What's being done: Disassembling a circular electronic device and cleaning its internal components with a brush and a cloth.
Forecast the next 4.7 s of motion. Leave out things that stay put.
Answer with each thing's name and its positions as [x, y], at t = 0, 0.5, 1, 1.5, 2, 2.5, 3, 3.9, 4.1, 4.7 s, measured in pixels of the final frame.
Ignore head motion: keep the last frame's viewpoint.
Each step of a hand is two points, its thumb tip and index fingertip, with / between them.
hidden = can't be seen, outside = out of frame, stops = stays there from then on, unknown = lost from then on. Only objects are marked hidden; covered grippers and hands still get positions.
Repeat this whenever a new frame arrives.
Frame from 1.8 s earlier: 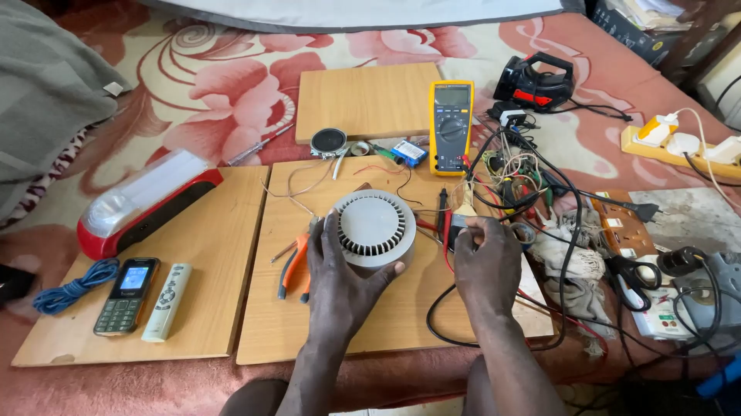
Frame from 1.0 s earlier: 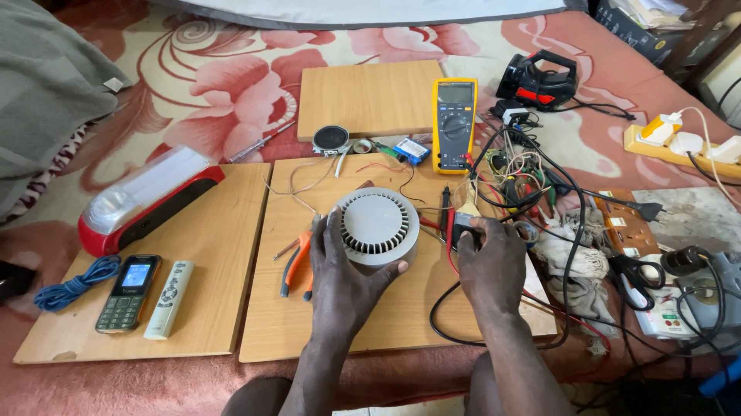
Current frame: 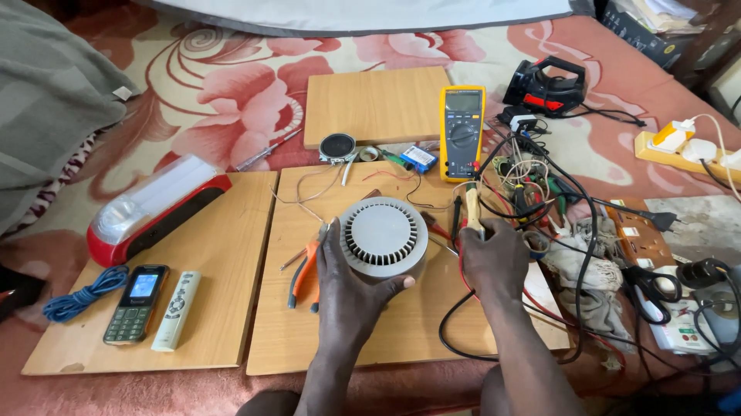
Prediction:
round grey vented device: [382, 237] [380, 236] [382, 236] [362, 235] [403, 211] [368, 253] [381, 234] stops
paintbrush with green-tipped wooden handle: [474, 214] [433, 222] [437, 189] [386, 215] [349, 239] [332, 192] [408, 158] [468, 220] [478, 202] [472, 188]
left hand: [413, 280]/[334, 221] [415, 278]/[336, 223] [410, 279]/[345, 222] [400, 263]/[349, 224] [332, 234]/[359, 213] [409, 264]/[333, 213] [407, 267]/[348, 220] stops
right hand: [469, 229]/[467, 245] [418, 229]/[424, 219] [418, 193]/[422, 183] [376, 238]/[372, 234] [339, 247]/[339, 245] [312, 209]/[327, 206] [378, 158]/[389, 168] [452, 203]/[458, 232] [462, 178]/[468, 203] [453, 176]/[460, 194]

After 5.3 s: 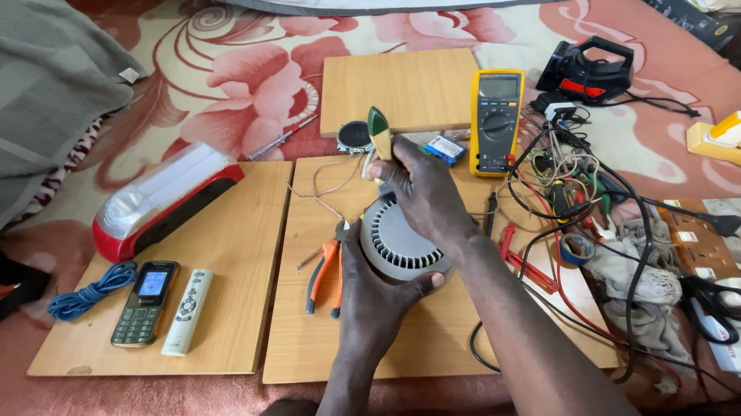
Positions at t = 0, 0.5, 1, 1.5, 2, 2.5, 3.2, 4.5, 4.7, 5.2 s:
round grey vented device: [398, 240] [395, 244] [405, 247] [412, 238] [410, 238] [411, 237] [413, 239] [413, 240] [414, 240] [406, 242]
paintbrush with green-tipped wooden handle: [382, 150] [370, 174] [391, 185] [447, 154] [467, 159] [495, 169] [483, 220] stops
off-white frayed cloth: [637, 280] [637, 280] [637, 280] [637, 280] [637, 280] [637, 280] [637, 280] [663, 247] [656, 224] [463, 241]
right hand: [370, 163]/[371, 160] [360, 184]/[353, 181] [379, 201]/[373, 205] [435, 161]/[440, 162] [450, 162]/[445, 160] [482, 162]/[490, 174] [518, 196]/[527, 197] [721, 182]/[734, 191] [706, 167]/[720, 140] [477, 206]/[472, 181]

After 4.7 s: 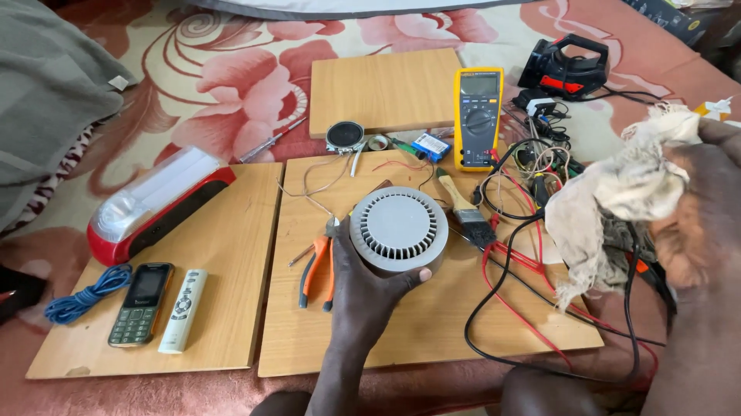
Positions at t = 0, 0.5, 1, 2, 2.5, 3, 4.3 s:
round grey vented device: [398, 230] [391, 232] [393, 232] [399, 230] [384, 235] [385, 239] [389, 230]
off-white frayed cloth: [616, 202] [437, 222] [475, 228] [534, 168] [480, 209] [481, 208] [435, 229]
right hand: [666, 150]/[677, 124] [455, 194]/[452, 172] [569, 224]/[569, 235] [549, 149]/[565, 143] [381, 187]/[393, 170] [372, 191]/[380, 188] [436, 200]/[442, 196]

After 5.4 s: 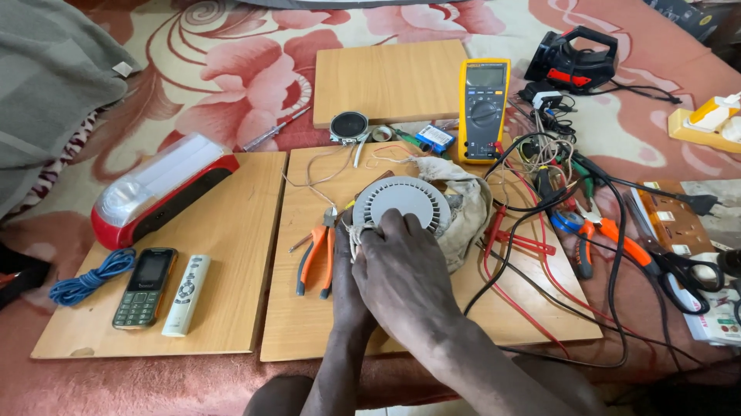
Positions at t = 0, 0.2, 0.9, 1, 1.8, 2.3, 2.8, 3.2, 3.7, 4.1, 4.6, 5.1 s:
round grey vented device: [402, 206] [407, 199] [399, 210] [398, 217] [402, 218] [402, 225] [401, 225] [400, 226] [401, 236] [402, 228] stops
off-white frayed cloth: [463, 211] [455, 216] [466, 212] [465, 213] [459, 243] [461, 259] [464, 238] [458, 216] [455, 175] [460, 170] [430, 176] [461, 195]
left hand: [340, 227]/[382, 215] [343, 225]/[379, 214] [381, 237]/[365, 209] [408, 257]/[365, 206] [432, 263]/[358, 208] [434, 245]/[358, 200] [432, 247]/[362, 202] [432, 245]/[360, 201] [439, 243]/[373, 203] [429, 249]/[362, 211] [429, 241]/[360, 205] [429, 242]/[357, 207]
right hand: [361, 254]/[373, 252] [353, 227]/[360, 230] [373, 257]/[383, 260] [389, 263]/[398, 269] [451, 201]/[460, 189] [448, 222]/[458, 226] [425, 176]/[430, 159] [395, 171]/[389, 165] [342, 220]/[332, 204] [368, 184]/[361, 172] [433, 181]/[440, 174] [450, 226]/[461, 227]

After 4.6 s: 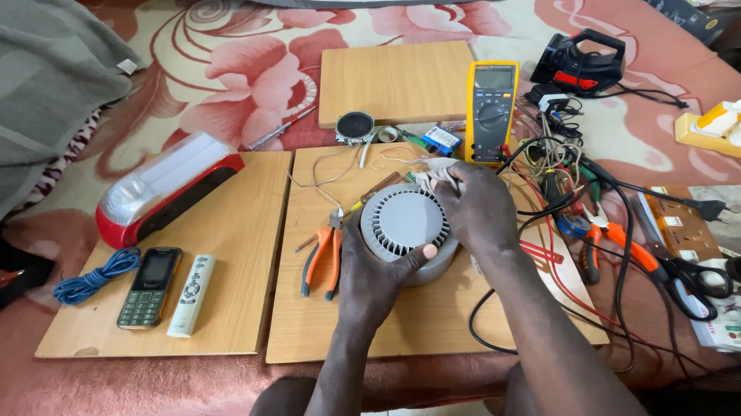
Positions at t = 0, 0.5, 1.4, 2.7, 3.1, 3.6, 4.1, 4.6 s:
off-white frayed cloth: [437, 177] [468, 196] [479, 226] [603, 202] [609, 217] [619, 229] stops
left hand: [437, 242]/[367, 205] [437, 243]/[364, 207] [450, 265]/[390, 193] [449, 275]/[369, 200] [447, 275]/[370, 201] [460, 270]/[360, 197] [459, 261]/[367, 203] [407, 222]/[352, 196]
right hand: [439, 182]/[446, 174] [457, 227]/[467, 228] [455, 282]/[461, 267] [601, 219]/[646, 194] [662, 202]/[680, 221] [457, 209]/[464, 199] [479, 197]/[464, 197] [440, 205]/[446, 174]

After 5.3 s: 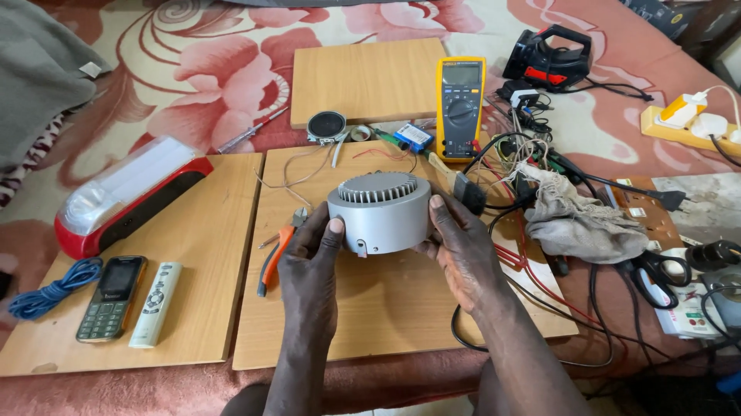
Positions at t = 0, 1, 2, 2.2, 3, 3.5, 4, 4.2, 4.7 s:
round grey vented device: [379, 213] [371, 220] [364, 214] [359, 212] [359, 209] [366, 209] [359, 208] stops
green-handled screwdriver: [386, 176] [386, 176] [386, 176] [386, 176] [422, 202] [456, 209] [427, 291] [397, 315] [432, 316]
left hand: [343, 214]/[327, 197] [346, 224]/[362, 224] [346, 232]/[356, 221] [334, 231]/[345, 220] [336, 229]/[351, 217] [359, 234]/[359, 222] [349, 231]/[356, 215] stops
right hand: [432, 198]/[423, 184] [414, 204]/[406, 185] [481, 189]/[472, 181] [489, 186]/[487, 183] [453, 208]/[452, 214] [545, 180]/[524, 185] [470, 236]/[451, 239] [412, 293]/[406, 279] [416, 317]/[411, 302]

